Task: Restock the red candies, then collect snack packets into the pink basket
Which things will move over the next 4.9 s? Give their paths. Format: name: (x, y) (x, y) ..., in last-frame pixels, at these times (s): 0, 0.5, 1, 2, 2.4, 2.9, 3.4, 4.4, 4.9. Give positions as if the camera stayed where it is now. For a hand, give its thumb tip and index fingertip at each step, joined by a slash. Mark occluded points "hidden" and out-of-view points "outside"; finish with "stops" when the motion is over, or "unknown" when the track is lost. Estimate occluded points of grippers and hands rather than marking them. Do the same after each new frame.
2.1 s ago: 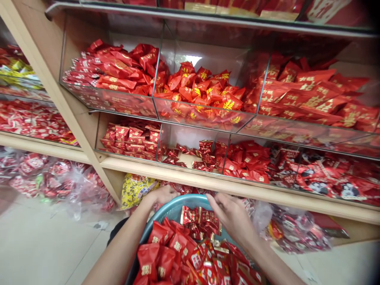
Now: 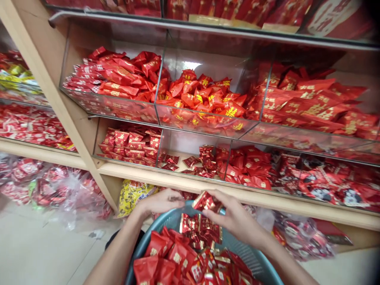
teal plastic basket of red snack packets: (201, 252) (205, 260) (205, 260) (204, 270) (204, 272) (204, 268) (197, 260) (203, 260) (204, 274)
small red and gold candy packet: (207, 203) (198, 221) (203, 216) (213, 225) stops
small red and gold candy packet: hidden hidden hidden hidden hidden hidden hidden (201, 162) (210, 224)
left hand: (185, 205)/(186, 206) (200, 216)/(197, 219) (201, 205)/(195, 210) (197, 194)/(196, 201) (197, 196)/(195, 202) (196, 201)/(196, 203) (196, 200)/(195, 208) stops
right hand: (204, 208)/(200, 191) (200, 230)/(196, 213) (215, 217)/(215, 227) (218, 242)/(225, 247) (219, 245)/(221, 250) (214, 244)/(221, 250) (183, 179)/(183, 169) (203, 159)/(200, 161) (208, 233)/(207, 224)

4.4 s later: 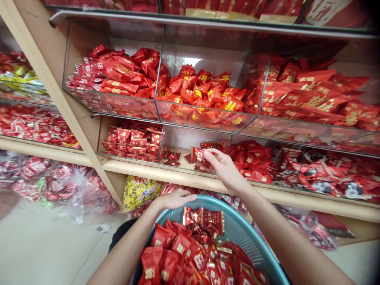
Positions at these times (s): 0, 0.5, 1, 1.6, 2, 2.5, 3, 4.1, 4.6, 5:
teal plastic basket of red snack packets: (205, 249) (206, 262) (205, 262) (205, 262) (205, 262) (205, 262) hidden (200, 254) (201, 253) (198, 261)
small red and gold candy packet: (201, 157) (211, 216) (206, 219) (201, 222) (200, 220) (197, 222) hidden hidden hidden hidden
small red and gold candy packet: hidden hidden hidden hidden hidden hidden hidden (169, 159) (170, 157) (188, 200)
right hand: (203, 153)/(200, 156) (209, 224)/(208, 216) (216, 234)/(206, 224) (206, 225)/(198, 224) (203, 220)/(204, 230) (199, 223)/(194, 226) (182, 168)/(178, 166) (165, 160)/(168, 164) (170, 154)/(172, 149) (191, 193)/(189, 179)

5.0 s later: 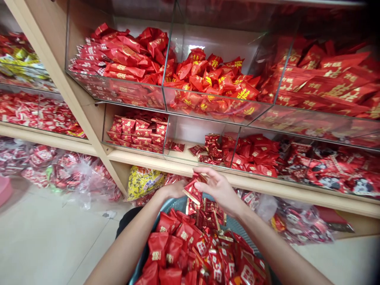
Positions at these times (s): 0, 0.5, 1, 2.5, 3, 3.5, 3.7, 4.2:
teal plastic basket of red snack packets: (201, 247) (206, 249) (209, 249) (202, 232) (207, 231) (205, 244) (203, 243) (205, 246)
small red and gold candy packet: (194, 191) (199, 208) (204, 206) hidden hidden hidden hidden hidden
small red and gold candy packet: (177, 146) (177, 146) (177, 146) (177, 147) (184, 140) (208, 186) (214, 196) (232, 199)
right hand: (196, 184)/(195, 170) (209, 203)/(206, 195) (208, 204)/(204, 196) (180, 145)/(183, 149) (193, 140)/(193, 144) (219, 190)/(218, 192) (224, 197)/(223, 199) (234, 189)/(231, 193)

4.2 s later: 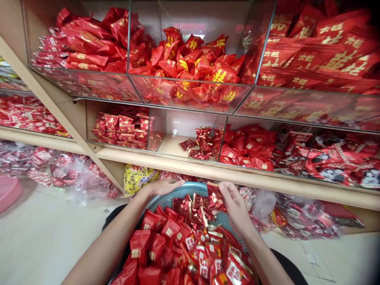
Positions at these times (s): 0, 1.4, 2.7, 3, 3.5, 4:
teal plastic basket of red snack packets: (191, 244) (193, 242) (197, 238) (197, 241) (194, 242) (190, 243)
small red and gold candy packet: (216, 196) (204, 197) hidden hidden hidden hidden
right hand: (220, 185)/(218, 189) (203, 199)/(205, 192) (212, 156)/(212, 160) (212, 155)/(214, 161) (210, 156)/(209, 156) (196, 190)/(197, 197)

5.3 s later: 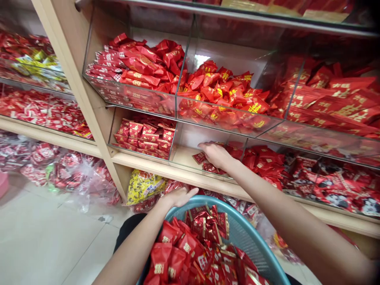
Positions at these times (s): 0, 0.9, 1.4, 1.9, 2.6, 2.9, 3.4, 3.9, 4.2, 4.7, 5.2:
teal plastic basket of red snack packets: (209, 249) (208, 251) (207, 253) (206, 255) (205, 258) (205, 263) (207, 265) (208, 263) (208, 267) (207, 270) (202, 274)
handful of red and gold candy packets: (205, 159) (213, 176) (229, 204) (247, 212) (238, 222) (236, 220) (235, 232) (233, 234) (236, 233) hidden hidden
right hand: (207, 151)/(200, 150) (212, 182)/(215, 154) (236, 212)/(234, 194) (253, 216)/(254, 218) (235, 228)/(238, 214) (235, 227)/(238, 216) (232, 238)/(235, 223) (231, 237)/(234, 224) (231, 233)/(235, 222) (237, 237)/(243, 218) (255, 233)/(248, 218)

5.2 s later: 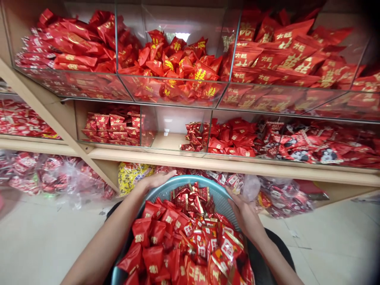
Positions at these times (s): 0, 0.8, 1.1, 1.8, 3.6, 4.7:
teal plastic basket of red snack packets: (185, 239) (195, 248) (194, 246) (196, 225) (191, 227) (188, 238)
right hand: (230, 198)/(225, 187) (239, 207)/(234, 195) (251, 223)/(244, 207) (243, 200)/(236, 196) unknown

